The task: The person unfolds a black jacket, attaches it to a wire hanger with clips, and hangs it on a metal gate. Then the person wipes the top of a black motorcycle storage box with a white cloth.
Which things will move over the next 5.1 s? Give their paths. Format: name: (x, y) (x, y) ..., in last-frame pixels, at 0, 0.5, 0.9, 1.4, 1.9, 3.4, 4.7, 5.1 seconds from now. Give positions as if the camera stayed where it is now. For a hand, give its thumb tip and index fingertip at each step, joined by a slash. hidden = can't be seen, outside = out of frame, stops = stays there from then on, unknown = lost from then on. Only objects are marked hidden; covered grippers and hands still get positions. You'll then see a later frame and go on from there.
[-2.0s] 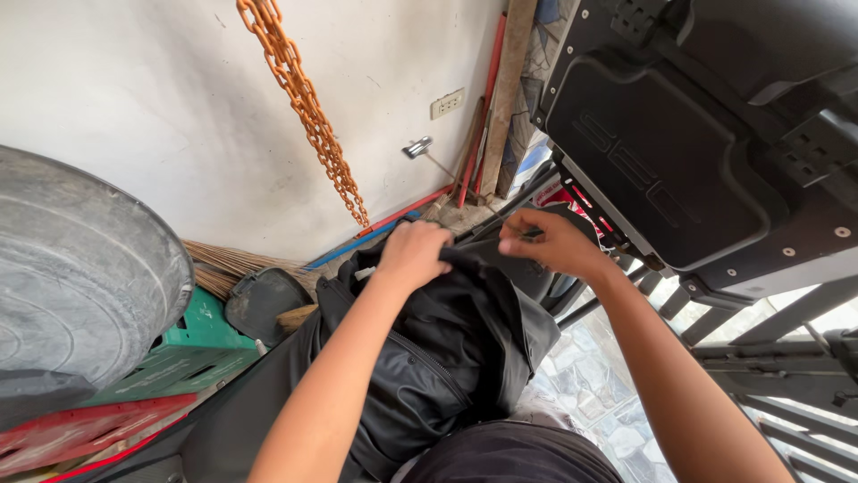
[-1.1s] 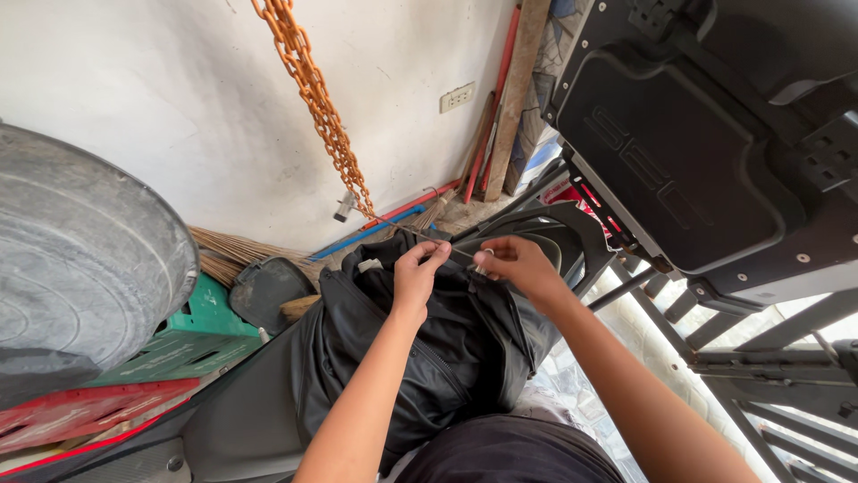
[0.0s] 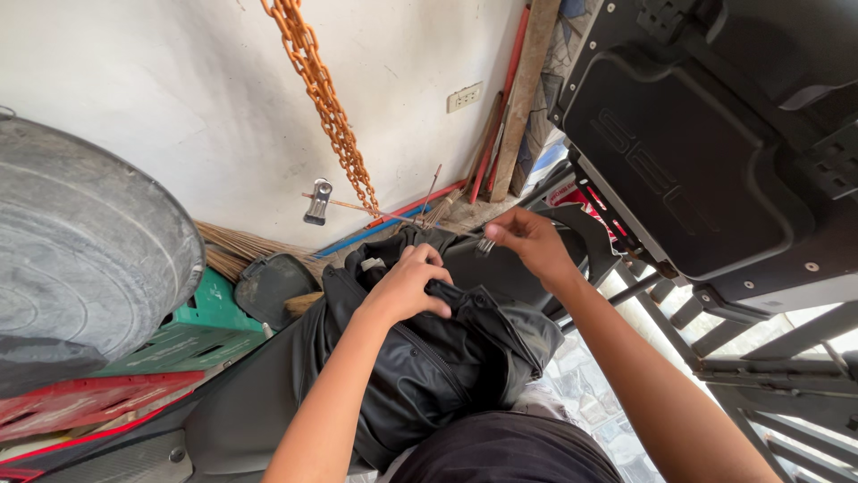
black hooded jacket: (436, 349) (433, 346) (433, 349) (436, 346) (441, 345) (406, 359) (407, 369) (410, 371)
wire hanger with clips: (413, 223) (395, 248) (401, 245) (403, 257) (432, 223) (331, 282) (340, 290) (341, 294)
left hand: (447, 313)/(450, 284) (460, 281)/(459, 268) (464, 284)/(466, 274) (468, 270)/(465, 260) (412, 279)/(396, 257) (319, 306)/(329, 295) (325, 306)/(329, 300) (316, 303)/(321, 300)
right hand: (492, 230)/(492, 232) (472, 243)/(482, 245) (477, 240)/(488, 245) (477, 251)/(487, 257) (498, 239)/(500, 245) (321, 268)/(334, 272) (327, 268)/(344, 273) (327, 272)/(346, 277)

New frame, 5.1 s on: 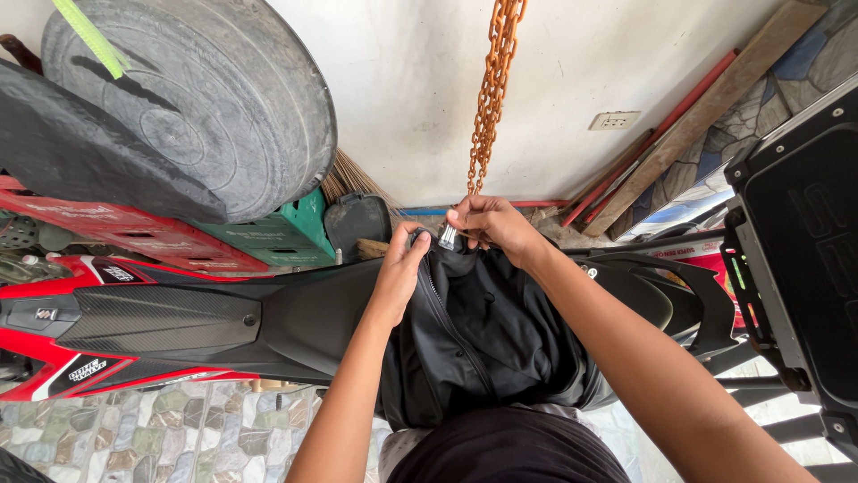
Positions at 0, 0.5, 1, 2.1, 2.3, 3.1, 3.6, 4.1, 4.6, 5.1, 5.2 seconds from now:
black hooded jacket: (483, 333) (475, 332) (479, 334) (547, 407) outside outside outside outside outside outside outside
wire hanger with clips: (452, 237) (502, 253) (490, 255) (696, 338) (857, 459) hidden hidden hidden outside hidden hidden
left hand: (427, 235)/(429, 236) (425, 232)/(429, 233) (422, 235)/(414, 234) (598, 287)/(599, 259) (741, 374)/(740, 347) unknown
right hand: (450, 213)/(462, 225) (440, 231)/(450, 232) (515, 263)/(524, 251) (739, 370)/(736, 361) outside unknown

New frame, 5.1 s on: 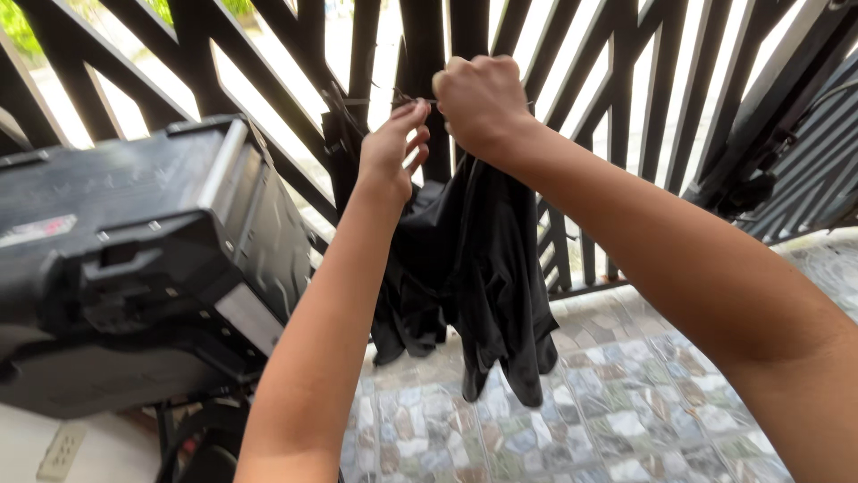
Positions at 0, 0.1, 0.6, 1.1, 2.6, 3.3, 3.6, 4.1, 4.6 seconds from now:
black hooded jacket: (469, 275) (460, 263) (417, 212) (381, 91) outside outside outside (299, 37) (299, 38)
wire hanger with clips: (418, 102) (406, 94) outside outside outside outside outside outside outside
left hand: (421, 108)/(425, 108) (420, 107)/(424, 104) (350, 30)/(343, 31) outside outside outside outside outside outside
right hand: (452, 109)/(460, 104) (451, 88)/(455, 100) (430, 9)/(438, 12) outside outside outside outside outside outside

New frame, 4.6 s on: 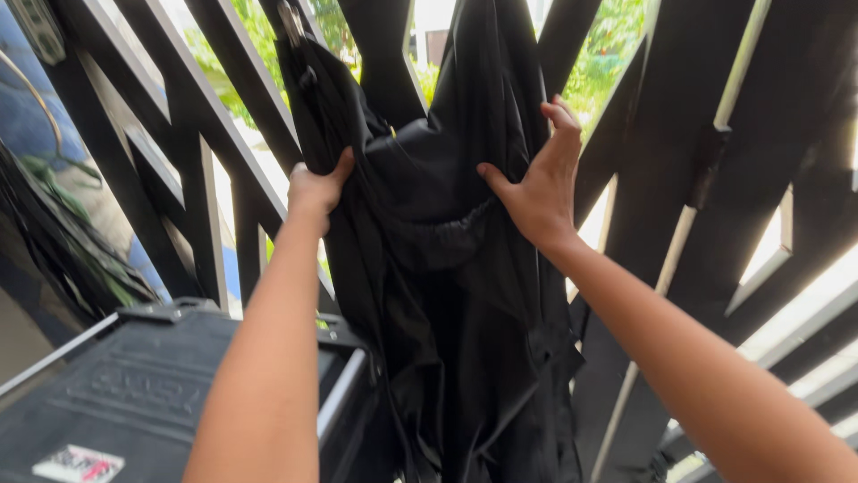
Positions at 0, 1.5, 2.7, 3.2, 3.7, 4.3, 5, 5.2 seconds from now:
black hooded jacket: (456, 268) (438, 305) (423, 287) (435, 257) (446, 306) (438, 289) (442, 280) (426, 310)
left hand: (358, 153)/(326, 166) (364, 261)/(327, 222) (340, 138)/(326, 163) (364, 233)/(317, 241) (362, 253)/(346, 237) (339, 255)/(333, 251) (394, 299)/(357, 254) (391, 291)/(379, 260)
right hand: (481, 164)/(548, 102) (456, 241)/(427, 217) (499, 126)/(494, 103) (495, 130)/(483, 101) (424, 265)/(405, 257) (424, 274)/(427, 248) (456, 332)/(437, 292) (423, 352)/(407, 311)

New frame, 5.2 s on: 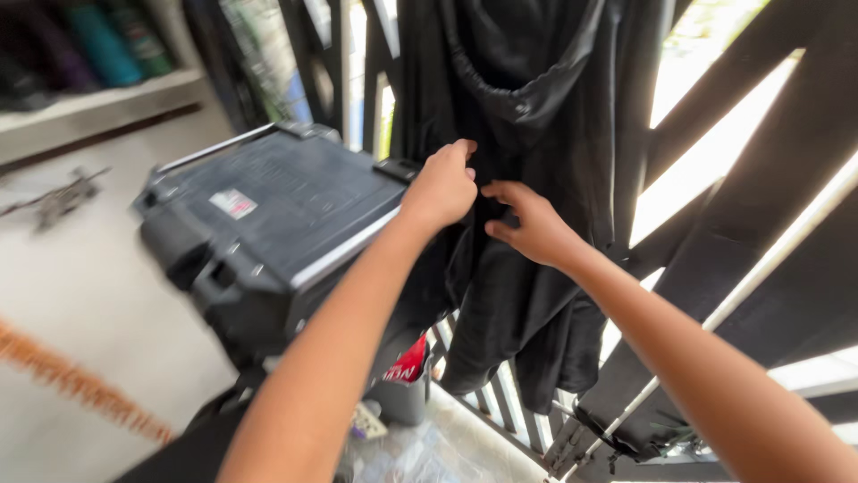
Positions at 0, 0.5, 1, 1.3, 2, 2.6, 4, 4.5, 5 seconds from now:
left hand: (475, 167)/(474, 139) (96, 402)/(115, 448) outside unknown
right hand: (486, 227)/(484, 190) (196, 383)/(192, 376) outside unknown

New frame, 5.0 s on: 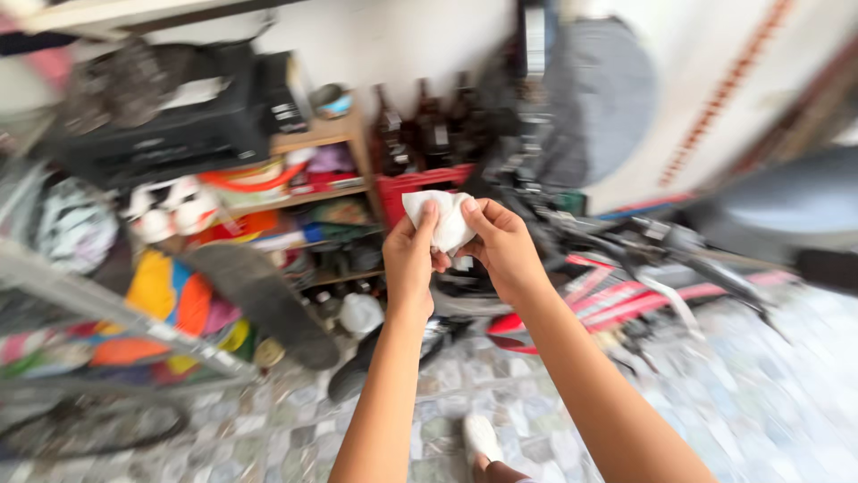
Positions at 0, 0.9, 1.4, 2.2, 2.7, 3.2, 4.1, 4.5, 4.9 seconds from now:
white cloth: (441, 219) outside outside outside outside outside outside outside outside
left hand: (429, 204)/(441, 215) outside outside outside outside outside outside outside outside
right hand: (469, 199)/(455, 212) outside outside outside outside outside outside outside outside

